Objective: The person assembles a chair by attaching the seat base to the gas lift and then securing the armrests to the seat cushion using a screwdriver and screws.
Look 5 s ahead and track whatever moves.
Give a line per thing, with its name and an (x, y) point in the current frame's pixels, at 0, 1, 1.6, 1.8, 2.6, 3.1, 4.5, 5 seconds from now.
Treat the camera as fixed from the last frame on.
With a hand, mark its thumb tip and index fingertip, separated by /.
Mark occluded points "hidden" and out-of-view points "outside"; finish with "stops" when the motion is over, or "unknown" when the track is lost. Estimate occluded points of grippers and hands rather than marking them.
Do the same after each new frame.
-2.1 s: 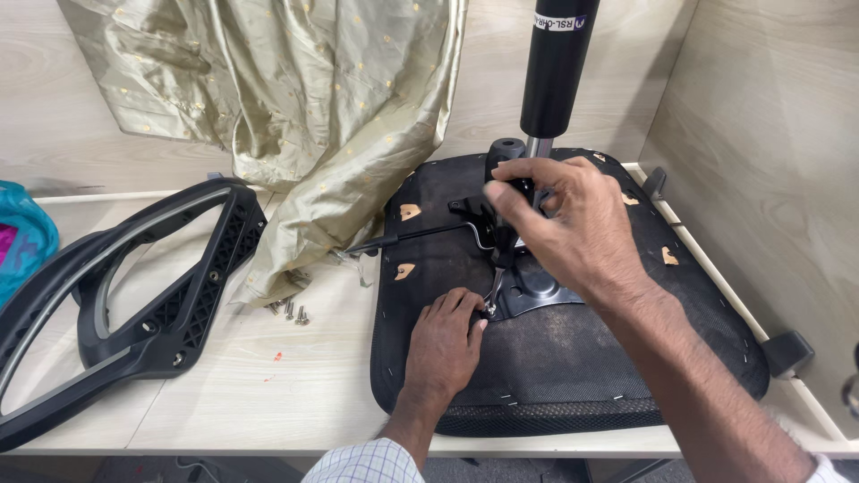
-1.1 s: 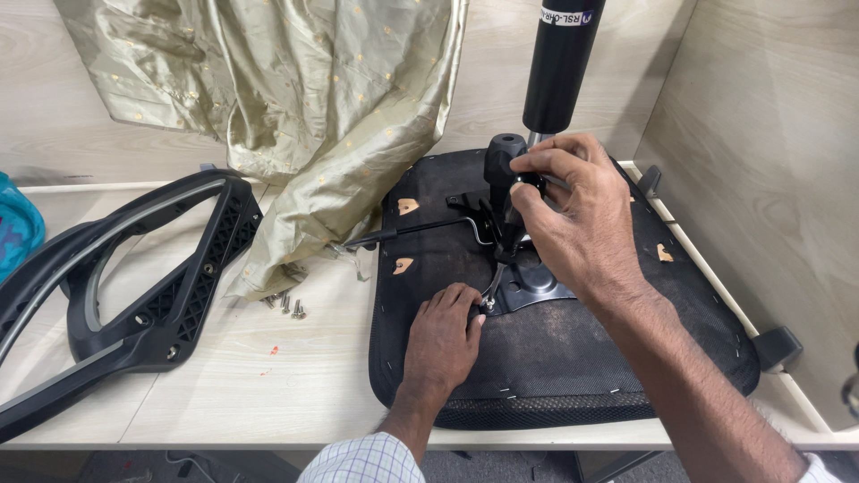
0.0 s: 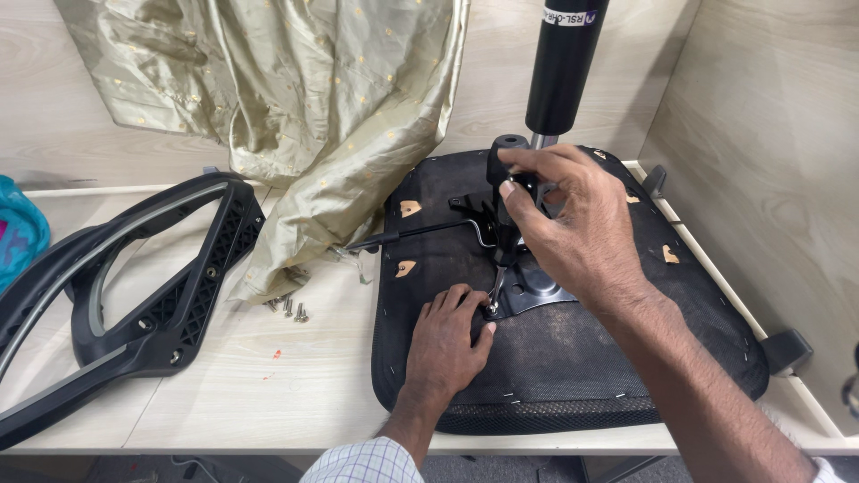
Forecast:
right hand: (510, 191)/(505, 167) (501, 204)/(507, 187) (497, 195)/(505, 178) (510, 188)/(501, 165) (515, 196)/(514, 188) (501, 192)/(520, 154) (503, 202)/(513, 181) (486, 212)/(513, 167)

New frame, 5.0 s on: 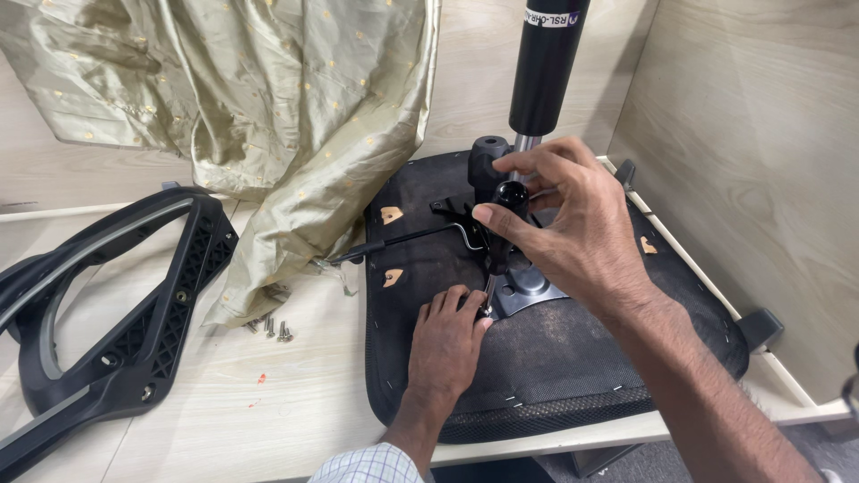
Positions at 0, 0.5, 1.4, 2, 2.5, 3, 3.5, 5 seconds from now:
black-handled screwdriver: (499, 246) (504, 247) (509, 245) (470, 290) (459, 289) (456, 296) (468, 281) (642, 200)
chair base with gas lift and mounting plate: (537, 99) (537, 99) (537, 99) (537, 99) (537, 99) (537, 99) (537, 99) (578, 52)
gold satin cloth: (266, 121) (266, 121) (266, 121) (266, 121) (248, 131) (255, 118) (283, 111) (283, 111)
metal screw: (485, 310) (480, 312) (390, 298) (319, 332) (298, 335) stops
left hand: (492, 320)/(481, 296) (500, 318)/(480, 303) (404, 294)/(394, 301) (327, 336)/(316, 332) (289, 316)/(247, 315) (213, 220)/(216, 222) (325, 266)/(318, 268) outside
right hand: (476, 218)/(499, 171) (505, 235)/(508, 193) (541, 219)/(566, 207) (500, 270)/(518, 271) (490, 268)/(508, 270) (490, 272)/(504, 275) (511, 272)/(522, 284) (625, 177)/(591, 192)

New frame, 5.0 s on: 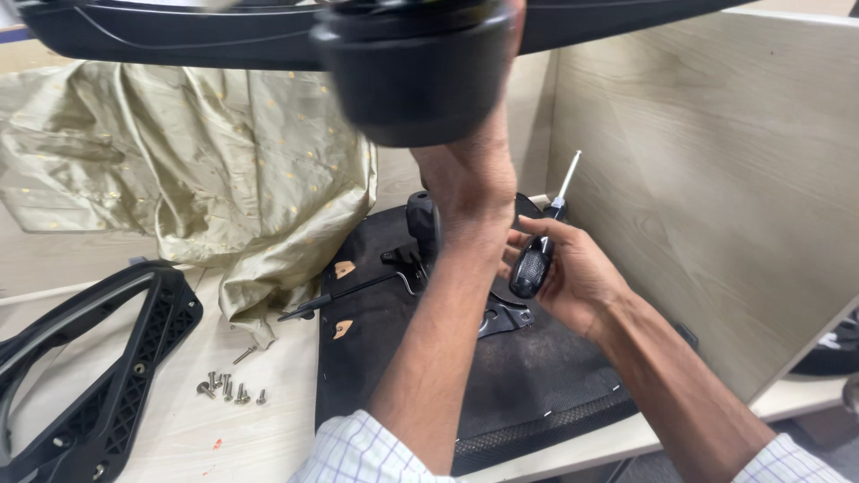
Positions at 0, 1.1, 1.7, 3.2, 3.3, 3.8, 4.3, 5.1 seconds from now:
black-handled screwdriver: (545, 239) (528, 252) (501, 269) (481, 280) (488, 284) (424, 310) (272, 331) (178, 353)
chair base with gas lift and mounting plate: (450, 127) (422, 130) (423, 136) (400, 113) (395, 113) (295, 126) (69, 119) outside
left hand: (506, 70)/(458, 41) (472, 135)/(423, 126) (455, 126)/(441, 132) (438, 121)/(414, 120) (435, 120)/(411, 119) (342, 131)/(314, 131) (124, 119)/(92, 116) outside
right hand: (525, 220)/(504, 234) (504, 235)/(509, 248) (475, 304)/(489, 301) (470, 334)/(484, 312) (474, 342)/(485, 320) (410, 373)/(422, 347) (240, 400)/(267, 367) (135, 394)/(174, 388)

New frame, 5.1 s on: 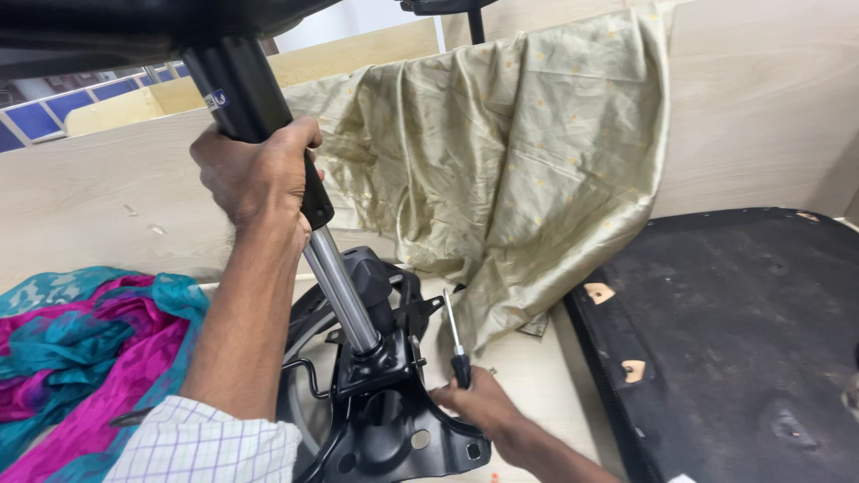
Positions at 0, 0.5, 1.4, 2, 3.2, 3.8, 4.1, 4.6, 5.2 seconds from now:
black-handled screwdriver: (459, 358) (440, 346) (474, 306) (525, 299) (494, 308) (500, 301) (555, 303) (664, 355) (688, 477)
chair base with gas lift and mounting plate: (262, 134) (179, 145) (36, 160) (69, 224) (184, 247) (185, 256) stops
black loop armrest with grey trim: (349, 356) (349, 356) (376, 363) (410, 341) (385, 368) (387, 382) (441, 416) outside outside
left hand: (311, 132)/(281, 142) (200, 140)/(176, 147) (85, 148)/(66, 153) (107, 202)/(72, 206) (215, 233)/(165, 226) (203, 297)/(150, 304) (315, 326)/(285, 323) (453, 384)/(419, 376) (429, 432)/(466, 449)
right hand: (430, 392)/(452, 391) (386, 379)/(426, 385) (448, 342)/(460, 347) (486, 326)/(500, 337) (458, 336)/(469, 339) (468, 337)/(480, 341) (524, 361)/(543, 362) (660, 451)/(689, 437) outside

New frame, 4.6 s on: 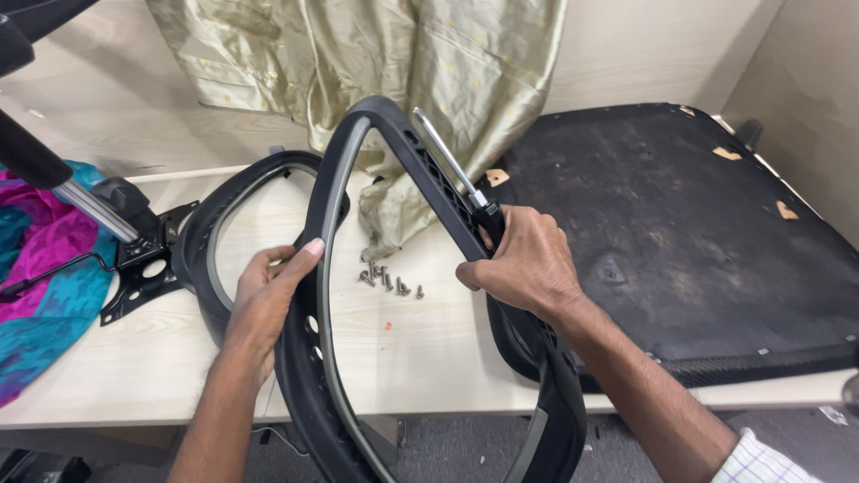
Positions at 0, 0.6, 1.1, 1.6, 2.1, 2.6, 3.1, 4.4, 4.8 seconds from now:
black-handled screwdriver: (481, 205) (496, 291) (580, 348) (645, 385) (648, 390) (650, 397) (687, 404) (697, 428) (690, 400)
black seat cushion: (651, 241) (651, 241) (651, 241) (609, 236) (622, 254) (566, 273) (584, 267) (592, 275) (611, 277)
black loop armrest with grey trim: (423, 329) (492, 367) (591, 413) (675, 439) (673, 437) (674, 440) (724, 460) (736, 460) (707, 432)
left hand: (317, 244)/(296, 253) (301, 288)/(344, 308) (443, 299)/(453, 328) (534, 309)/(472, 307) (530, 330)/(461, 296) (433, 289)/(385, 248) (483, 313)/(385, 309) (634, 427)/(658, 321) (566, 393)/(594, 316)
right hand: (476, 276)/(493, 261) (519, 332)/(523, 318) (627, 378)/(613, 367) (706, 408)/(675, 394) (701, 410)/(673, 394) (703, 427)/(700, 422) (747, 437)/(726, 427) (764, 440)/(718, 422) (741, 419)/(714, 404)

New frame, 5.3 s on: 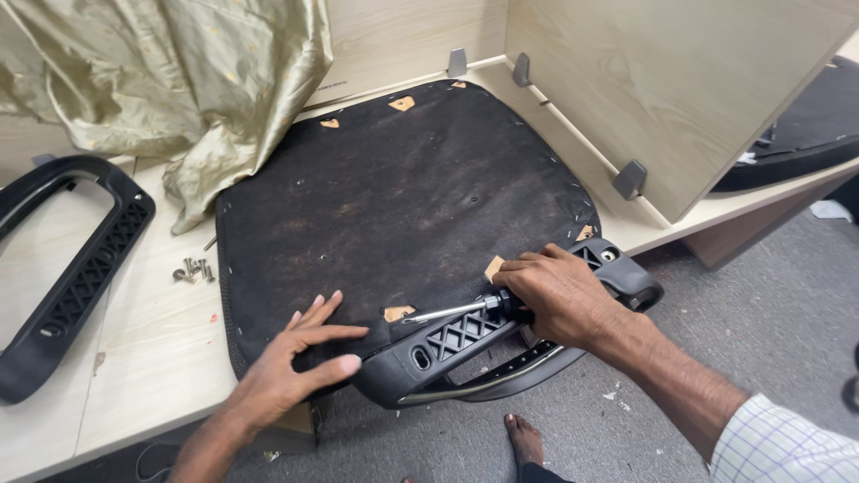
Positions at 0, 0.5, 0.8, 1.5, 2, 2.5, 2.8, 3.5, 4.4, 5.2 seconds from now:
black-handled screwdriver: (491, 302) (498, 301) (508, 291) (580, 274) (590, 275) (675, 316) (710, 311) (710, 298) (714, 325) (700, 286)
black seat cushion: (400, 228) (398, 238) (398, 238) (398, 238) (398, 238) (375, 231) (386, 204) (419, 206) (414, 219) (412, 252)
black loop armrest with grey trim: (507, 329) (516, 330) (511, 323) (514, 316) (517, 324) (584, 363) (614, 346) (627, 340) (611, 365) (608, 358)
left hand: (360, 365)/(359, 335) (464, 359)/(435, 326) (453, 322)/(434, 346) (450, 308)/(436, 341) (413, 299)/(384, 287) (541, 311)/(525, 218) (550, 280)/(596, 213) (578, 335)/(595, 311) (590, 363)/(540, 264) (311, 415)/(351, 333)
right hand: (530, 311)/(502, 294) (541, 316)/(508, 294) (540, 309)/(527, 302) (517, 282)/(543, 299) (540, 286)/(547, 294) (600, 298)/(625, 317) (637, 292)/(669, 322) (637, 284)/(666, 313) (640, 305)/(663, 331) (623, 282)/(645, 299)

